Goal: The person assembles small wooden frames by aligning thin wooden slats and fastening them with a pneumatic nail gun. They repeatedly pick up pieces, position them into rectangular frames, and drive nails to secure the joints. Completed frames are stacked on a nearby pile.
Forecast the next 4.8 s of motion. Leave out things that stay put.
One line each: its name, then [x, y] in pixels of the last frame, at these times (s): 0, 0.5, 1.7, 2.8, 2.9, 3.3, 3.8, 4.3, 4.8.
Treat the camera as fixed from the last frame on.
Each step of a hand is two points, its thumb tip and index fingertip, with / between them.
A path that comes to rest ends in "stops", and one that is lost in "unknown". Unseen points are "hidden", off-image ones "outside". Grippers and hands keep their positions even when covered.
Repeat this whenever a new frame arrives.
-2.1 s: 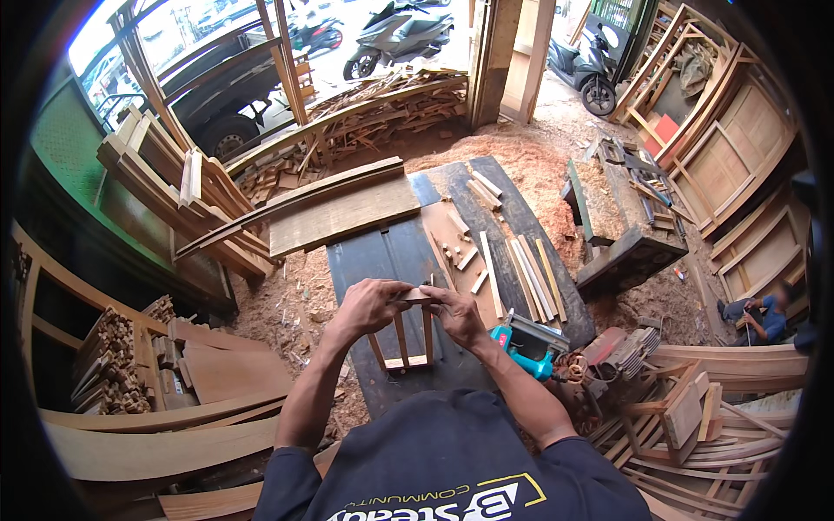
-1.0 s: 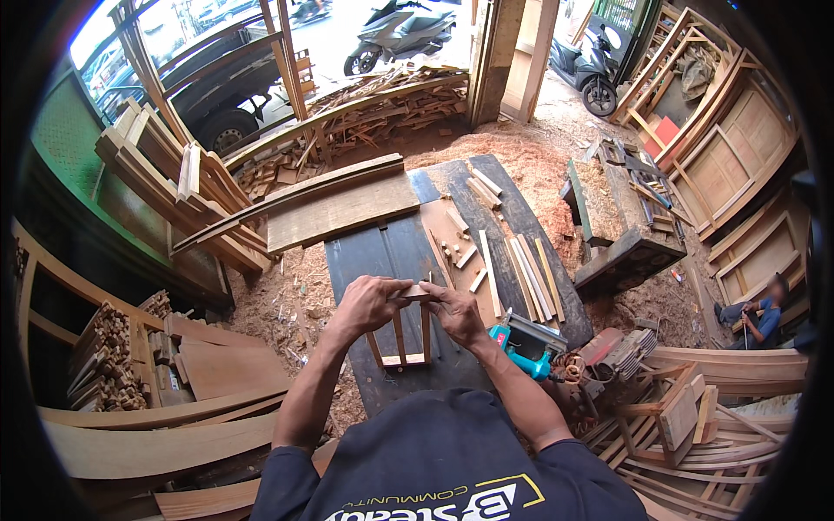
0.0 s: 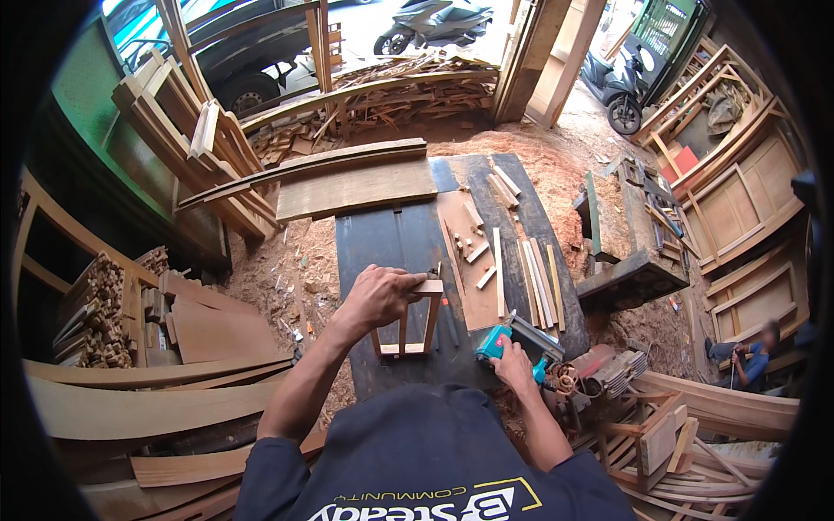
small slatted wooden frame: [404, 320] [403, 330] [414, 346] [400, 338] [399, 333] [399, 327] [398, 327] [399, 321] [405, 325]
teal pneumatic nail gun: [511, 346] [512, 348] [485, 323] [502, 325] [496, 337] [496, 352] [493, 357] [488, 365] [488, 365]
left hand: [419, 293]/[422, 275] [417, 305]/[420, 285] [422, 336]/[424, 317] [405, 312]/[418, 291] [400, 303]/[413, 283] [399, 296]/[403, 279] [387, 293]/[404, 276] [360, 266]/[361, 256] [378, 277]/[375, 267]
right hand: [491, 359]/[508, 334] [504, 374]/[515, 337] [499, 336]/[516, 322] [517, 347]/[510, 319] [509, 355]/[508, 325] [493, 373]/[499, 344] [480, 367]/[493, 338] [428, 284]/[423, 273] [433, 297]/[431, 277]

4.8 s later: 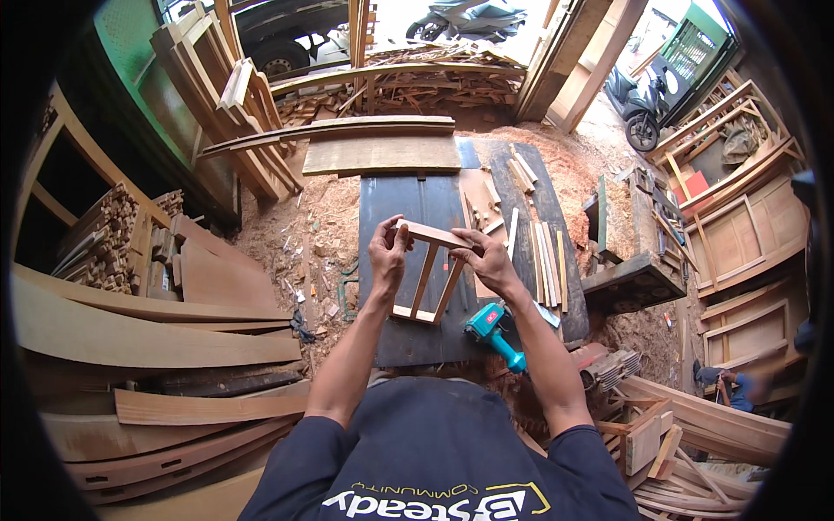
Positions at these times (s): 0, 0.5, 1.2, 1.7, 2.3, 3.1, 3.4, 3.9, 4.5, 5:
small slatted wooden frame: [425, 274] [428, 273] [433, 299] [427, 306] [426, 296] [420, 285] [418, 284] [417, 281] [416, 283] [417, 289]
left hand: [406, 224]/[403, 216] [406, 232]/[404, 219] [411, 236]/[413, 235] [409, 251]/[410, 249] [408, 244]/[409, 240] [387, 297]/[381, 279] [394, 296]/[380, 280] [398, 292]/[382, 276] [397, 302]/[381, 289] [401, 306]/[383, 294]
right hand: [455, 249]/[454, 232] [461, 245]/[457, 233] [450, 246]/[448, 240] [444, 263]/[445, 255] [441, 254]/[442, 246] [440, 292]/[439, 266] [438, 303]/[443, 280] [444, 299]/[436, 273] [448, 300]/[434, 274] [450, 303]/[437, 276]

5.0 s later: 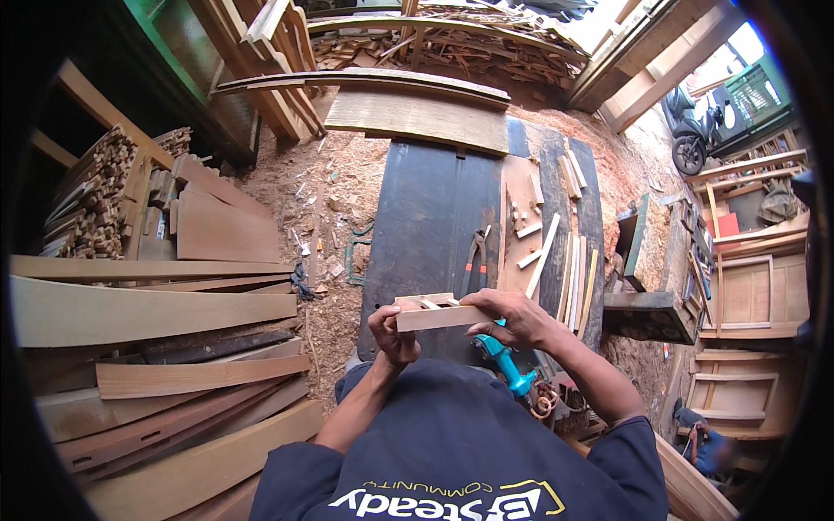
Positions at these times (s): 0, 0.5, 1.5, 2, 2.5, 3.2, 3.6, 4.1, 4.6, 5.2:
small slatted wooden frame: [434, 310] [441, 306] [441, 310] [440, 305] [435, 310] [434, 308] [437, 306] [416, 257] [420, 285] [411, 288]
teal pneumatic nail gun: [504, 361] [504, 361] [534, 332] [505, 338] [440, 345] [444, 342] [442, 343] [569, 314] [519, 345] [511, 340]
left hand: [412, 325]/[394, 307] [430, 309]/[409, 293] [437, 310]/[420, 298] [443, 308]/[424, 295] [444, 308]/[425, 295] [444, 306]/[424, 294] [444, 306]/[425, 293] [373, 204]/[370, 196] [384, 201]/[385, 202] [371, 216]/[374, 215]
right hand: [470, 334]/[461, 299] [535, 316]/[544, 292] [528, 349]/[542, 338] [542, 362]/[536, 334] [494, 364]/[489, 334] [500, 361]/[494, 332] [499, 362]/[489, 330] [577, 342]/[580, 327] [515, 368]/[529, 339] [501, 361]/[512, 336]

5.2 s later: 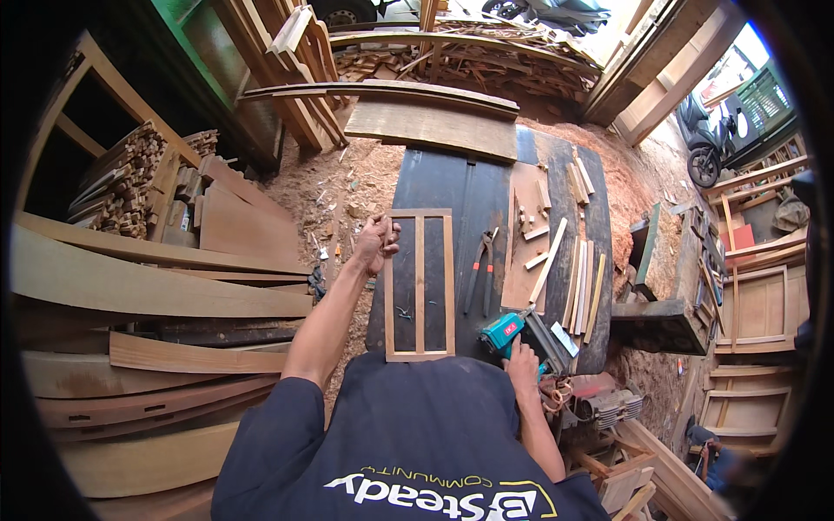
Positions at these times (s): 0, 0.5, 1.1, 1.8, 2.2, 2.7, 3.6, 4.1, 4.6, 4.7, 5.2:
small slatted wooden frame: [420, 284] [424, 282] [428, 284] [430, 285] [428, 261] [462, 247] [438, 275] [444, 276] stops
left hand: [384, 214]/[387, 214] [389, 211]/[394, 206] [429, 244]/[425, 234] [432, 242]/[428, 239] [415, 208]/[414, 202] [405, 191]/[394, 170] [435, 187]/[431, 197] [453, 192]/[446, 199] stops
right hand: [507, 361]/[518, 336] [445, 209]/[452, 195] [435, 225]/[445, 211] [434, 228]/[447, 222] [446, 249]/[468, 222] [506, 236]/[489, 224] [493, 201]/[448, 181] [488, 199]/[451, 193] stops

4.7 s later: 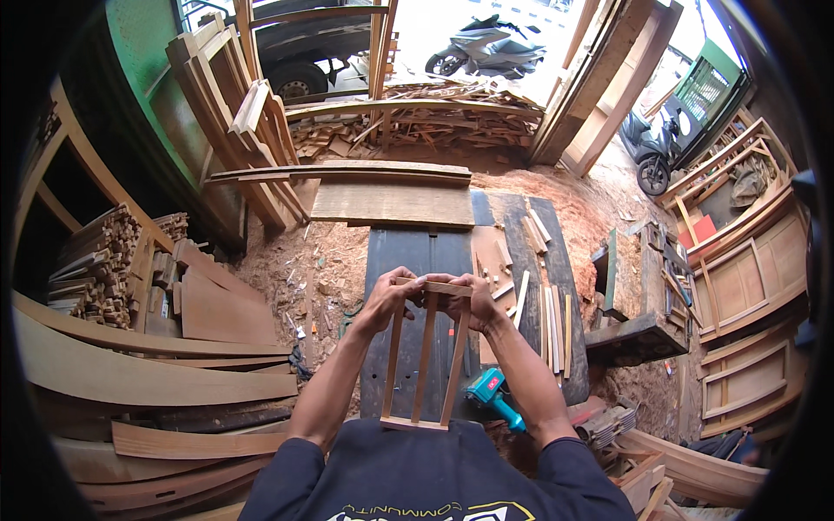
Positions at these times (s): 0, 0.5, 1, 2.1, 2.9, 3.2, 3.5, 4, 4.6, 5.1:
small slatted wooden frame: [425, 353] [426, 353] [427, 353] [419, 314] [422, 314] [421, 326] [424, 320] [424, 332] [419, 412] [423, 404]
teal pneumatic nail gun: [495, 396] [495, 396] [495, 396] [506, 390] [497, 373] [497, 394] [489, 382] [482, 388] stops
left hand: [426, 279]/[418, 284] [427, 280]/[419, 285] [429, 280]/[420, 285] [408, 308]/[399, 292] [407, 320]/[399, 304] [405, 345]/[397, 322] [411, 347]/[397, 325] [401, 340]/[393, 323] [396, 416]/[394, 397] [402, 410]/[397, 390]
right hand: [455, 280]/[422, 279] [457, 281]/[423, 279] [457, 279]/[425, 278] [501, 401]/[510, 384] [508, 394]/[511, 366] [495, 418]/[500, 388] [476, 404]/[486, 376] [455, 350]/[460, 325] [459, 423]/[453, 400] [468, 417]/[460, 399]

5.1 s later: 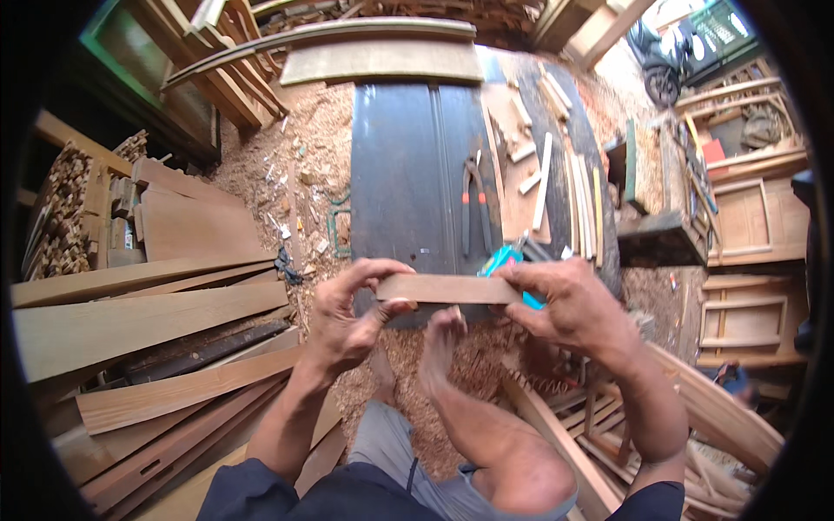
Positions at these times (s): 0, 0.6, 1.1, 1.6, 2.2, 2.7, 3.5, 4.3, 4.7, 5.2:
small slatted wooden frame: [447, 289] [445, 289] [443, 289] [441, 285] [441, 283] [440, 289] [438, 308] [431, 303] [431, 298] [437, 296]
teal pneumatic nail gun: [513, 268] [513, 268] [513, 268] [513, 268] [513, 268] [513, 268] [515, 281] [582, 299] [551, 293] [548, 294]
left hand: [413, 301]/[404, 269] [414, 327]/[395, 293] [423, 341]/[396, 307] [405, 344]/[363, 288] [397, 330]/[386, 312] [389, 339]/[368, 300] [383, 351]/[351, 325] [424, 343]/[408, 257] [429, 329]/[419, 267] [430, 320]/[420, 277]
right hand: [513, 307]/[501, 280] [486, 338]/[504, 293] [491, 344]/[504, 298] [492, 346]/[519, 284] [488, 325]/[498, 287] [486, 336]/[499, 284] [520, 314]/[528, 279] [602, 372]/[602, 343] [576, 350]/[579, 321] [575, 352]/[577, 323]

